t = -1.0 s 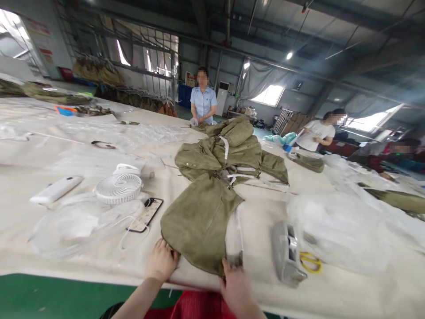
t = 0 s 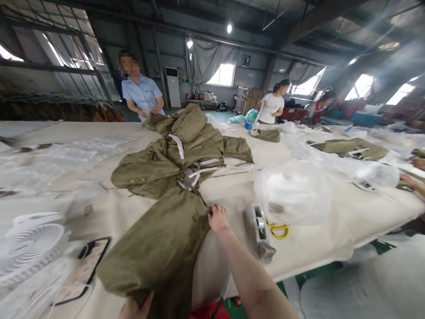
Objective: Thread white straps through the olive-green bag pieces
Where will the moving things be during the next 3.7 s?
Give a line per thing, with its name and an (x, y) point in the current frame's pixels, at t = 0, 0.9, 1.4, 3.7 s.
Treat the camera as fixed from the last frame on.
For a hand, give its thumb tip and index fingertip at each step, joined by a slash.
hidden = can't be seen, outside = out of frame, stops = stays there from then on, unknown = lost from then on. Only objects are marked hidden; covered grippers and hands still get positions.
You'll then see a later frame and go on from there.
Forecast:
olive-green bag: (159, 248) (176, 278) (166, 290) (166, 279)
right hand: (212, 214)/(213, 207) (228, 290)/(229, 283) (206, 272)/(209, 267) unknown

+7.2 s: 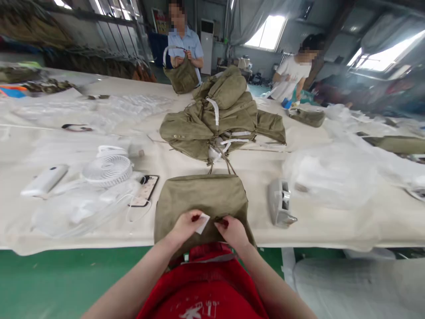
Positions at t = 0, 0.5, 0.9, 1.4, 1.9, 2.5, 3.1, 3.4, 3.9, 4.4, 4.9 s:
small white paper piece: (203, 223) (211, 220) (214, 217) (215, 218) stops
left hand: (204, 218)/(204, 218) (214, 221)/(213, 229) (215, 219)/(218, 224) (214, 219)/(217, 226) stops
right hand: (220, 223)/(222, 223) (221, 222)/(220, 225) (220, 224)/(218, 225) (219, 220)/(219, 226) (222, 214)/(217, 219) (219, 223)/(217, 226) (216, 215)/(218, 222) unknown

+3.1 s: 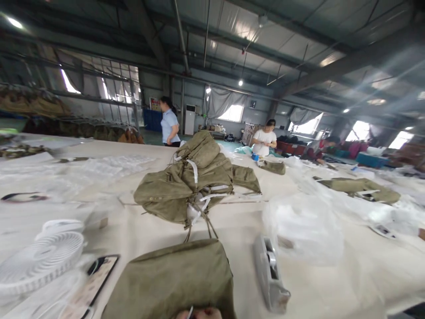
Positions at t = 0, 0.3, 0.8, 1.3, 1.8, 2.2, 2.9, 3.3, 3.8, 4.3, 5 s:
olive-green bag: (174, 284) (174, 291) (173, 306) (175, 303) (172, 304) (165, 315) (165, 312) (173, 310) (173, 306) (173, 305) (173, 309)

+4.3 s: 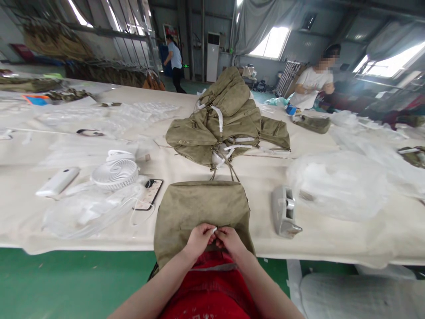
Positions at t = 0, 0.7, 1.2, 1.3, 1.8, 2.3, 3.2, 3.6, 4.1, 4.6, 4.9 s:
small white paper piece: (214, 229) (215, 230) (216, 230) (216, 230) (220, 237) (225, 227) (229, 221) (230, 219) hidden hidden hidden
left hand: (214, 229)/(217, 232) (212, 232)/(216, 231) (214, 233)/(217, 231) (213, 233)/(217, 229) (211, 227)/(215, 227) (222, 221)/(221, 219) (222, 220)/(221, 222) (221, 219)/(221, 217) (227, 215)/(231, 209) stops
right hand: (213, 233)/(213, 239) (220, 233)/(220, 236) (219, 233)/(220, 237) (218, 232)/(220, 237) (219, 231)/(220, 239) (223, 226)/(224, 231) (228, 223)/(227, 224) (234, 223)/(230, 220) (236, 227)/(233, 222) stops

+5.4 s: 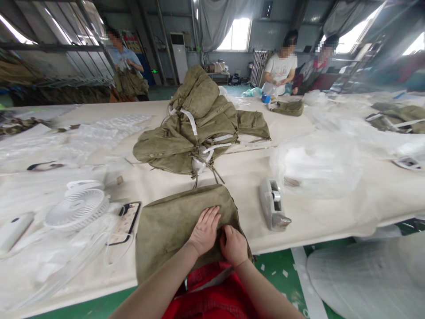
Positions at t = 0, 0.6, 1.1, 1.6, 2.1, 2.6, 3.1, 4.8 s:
olive-green bag: (185, 230) (186, 235) (184, 236) (186, 234) (184, 237) (188, 236) (168, 200) hidden
left hand: (215, 226)/(220, 215) (205, 253)/(208, 231) (188, 240)/(185, 220) (186, 239)/(184, 221) (134, 256)/(138, 241) (152, 294)/(156, 289) (213, 238)/(220, 202) unknown
right hand: (226, 235)/(223, 234) (226, 236)/(222, 234) (207, 235)/(212, 229) (212, 231)/(213, 222) (213, 248)/(212, 231) (211, 242)/(211, 226) unknown

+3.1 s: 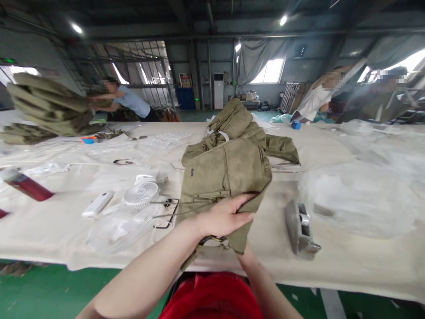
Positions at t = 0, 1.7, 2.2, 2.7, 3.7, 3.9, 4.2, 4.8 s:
olive-green bag: (224, 188) hidden hidden hidden (209, 212) stops
long white strip: hidden hidden hidden (312, 223) (207, 230) (211, 234) (197, 252) (184, 265)

